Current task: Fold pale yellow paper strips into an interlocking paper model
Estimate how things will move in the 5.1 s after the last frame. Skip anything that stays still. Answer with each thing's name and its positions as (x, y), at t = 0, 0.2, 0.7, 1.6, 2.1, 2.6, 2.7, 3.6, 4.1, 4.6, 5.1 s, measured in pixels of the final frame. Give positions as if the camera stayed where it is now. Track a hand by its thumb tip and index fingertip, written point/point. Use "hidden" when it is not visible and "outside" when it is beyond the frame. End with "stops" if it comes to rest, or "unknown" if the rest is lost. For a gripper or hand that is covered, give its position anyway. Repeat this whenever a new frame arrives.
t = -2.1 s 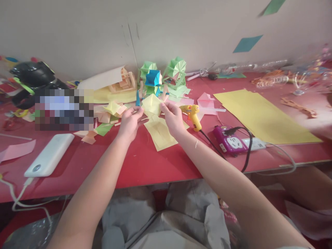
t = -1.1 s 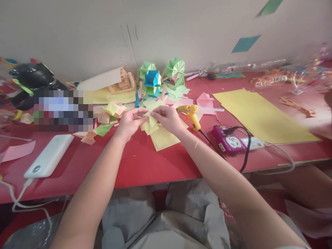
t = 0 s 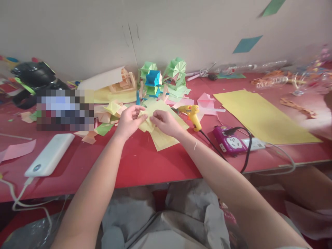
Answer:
small pale yellow folded paper: (147, 122) (146, 122) (147, 120) (145, 113) (146, 111) (145, 111) (145, 111) (145, 111) (149, 114) stops
left hand: (150, 115)/(146, 111) (152, 120)/(146, 114) (150, 117)/(145, 113) (149, 114)/(144, 108) (150, 113)/(145, 107) (147, 111)/(141, 105) (147, 111)/(141, 105) (148, 112)/(142, 107) (152, 115)/(146, 111) (151, 118)/(144, 109) (150, 115)/(146, 108)
right hand: (150, 117)/(156, 122) (150, 116)/(154, 122) (151, 115)/(157, 122) (146, 116)/(155, 121) (148, 112)/(154, 120) (150, 113)/(156, 120) (150, 114)/(155, 120) (149, 111)/(155, 115) (153, 110)/(151, 109) (153, 113)/(149, 112) (153, 113)/(151, 110)

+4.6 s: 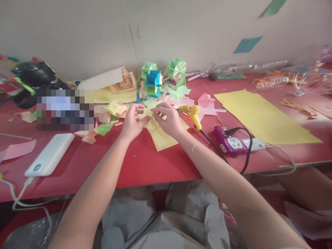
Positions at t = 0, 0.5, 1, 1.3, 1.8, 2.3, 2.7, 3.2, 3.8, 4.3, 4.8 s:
left hand: (151, 118)/(145, 109) (150, 115)/(146, 108) (147, 115)/(145, 111) (148, 115)/(145, 113) (151, 116)/(149, 112) (153, 115)/(149, 116) (152, 113)/(149, 114) stops
right hand: (154, 113)/(149, 112) (153, 113)/(152, 110) (153, 114)/(151, 113) (153, 115)/(153, 110) (155, 114)/(155, 115) (151, 114)/(154, 115) (149, 112)/(155, 115) (150, 111)/(156, 115) (153, 111)/(161, 116) (150, 111)/(157, 117) (153, 113)/(152, 112)

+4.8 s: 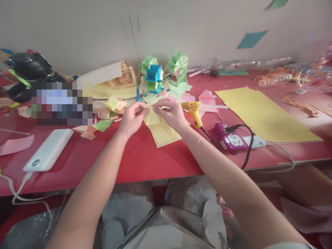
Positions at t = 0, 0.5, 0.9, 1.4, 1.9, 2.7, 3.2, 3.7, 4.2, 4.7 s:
small pale yellow folded paper: (151, 113) (149, 109) (149, 108) (151, 108) (150, 109) (149, 112) (149, 108) (150, 113) (150, 124) (151, 124)
left hand: (151, 109)/(149, 109) (147, 110)/(149, 107) (147, 106)/(147, 106) (149, 109)/(148, 107) (148, 108)/(149, 108) (148, 111)/(148, 114) (152, 110)/(150, 105) (150, 113)/(150, 111) (146, 124)/(149, 124) (147, 124)/(149, 124)
right hand: (153, 109)/(152, 108) (156, 109)/(151, 107) (152, 108)/(149, 106) (151, 107)/(153, 111) (149, 110)/(152, 112) (148, 113)/(150, 115) (150, 109)/(152, 112) (153, 113)/(152, 111) (153, 125)/(153, 125) (155, 124)/(151, 125)

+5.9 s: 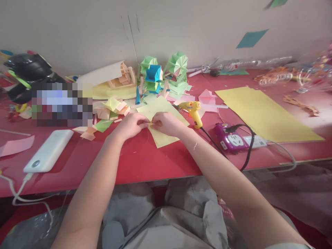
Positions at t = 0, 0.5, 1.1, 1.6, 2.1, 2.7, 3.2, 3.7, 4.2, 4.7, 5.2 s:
small pale yellow folded paper: (150, 124) (150, 124) (150, 124) (150, 122) (149, 122) (149, 120) (147, 106) (147, 108) (148, 111) (151, 111) (150, 119)
left hand: (147, 125)/(150, 125) (146, 123)/(150, 125) (147, 122)/(147, 126) (147, 123)/(147, 122) (148, 124)/(150, 123) (145, 117)/(147, 121) (149, 105)/(145, 110) (152, 112)/(153, 113) (151, 115)/(154, 110) (151, 108)/(152, 104) (149, 116)/(147, 114)
right hand: (154, 125)/(153, 127) (154, 125)/(154, 126) (154, 120)/(155, 125) (156, 121)/(154, 122) (154, 124)/(152, 126) (152, 119)/(151, 123) (155, 109)/(153, 111) (149, 116)/(153, 113) (150, 119)/(153, 118) (155, 109)/(155, 115) (149, 114)/(150, 118)

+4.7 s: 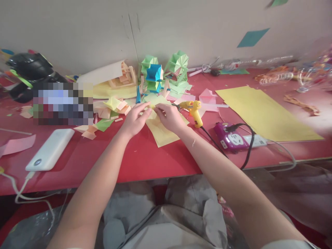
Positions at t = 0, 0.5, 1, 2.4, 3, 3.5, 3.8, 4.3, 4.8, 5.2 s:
small pale yellow folded paper: (152, 111) (151, 118) (151, 113) (151, 110) (151, 107) (153, 105) (153, 101) (152, 100) (153, 102) (153, 105)
left hand: (152, 107)/(153, 103) (150, 115)/(148, 113) (155, 115)/(152, 112) (152, 110)/(147, 109) (153, 111)/(153, 107) (153, 112)/(152, 109) (153, 111)/(150, 106) (153, 109)/(147, 105) (154, 109)/(148, 107) (155, 111)/(153, 108)
right hand: (155, 109)/(156, 115) (150, 114)/(151, 117) (152, 110)/(157, 108) (151, 108)/(153, 111) (149, 111)/(150, 111) (151, 112)/(149, 116) (152, 111)/(145, 111) (153, 109)/(150, 111) (151, 109)/(152, 112) (153, 110)/(153, 113)

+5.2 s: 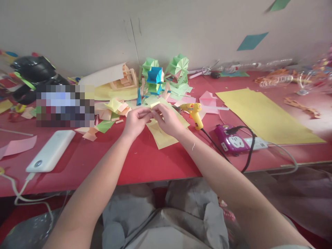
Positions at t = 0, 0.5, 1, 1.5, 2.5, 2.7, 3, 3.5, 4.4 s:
small pale yellow folded paper: (154, 107) (154, 113) (152, 111) (152, 109) (150, 115) (149, 115) (153, 112) stops
left hand: (156, 113)/(153, 110) (159, 115)/(155, 110) (151, 117)/(153, 106) (151, 112)/(150, 108) (145, 114)/(150, 115) (145, 115)/(149, 116) (153, 113)/(153, 112) (158, 113)/(158, 111) (148, 114)/(153, 110)
right hand: (154, 112)/(154, 115) (154, 112)/(155, 113) (154, 112)/(152, 108) (154, 108)/(156, 110) (151, 112)/(152, 116) (151, 114)/(152, 117) (155, 110)/(156, 111) (150, 109)/(158, 116) (154, 117)/(157, 118)

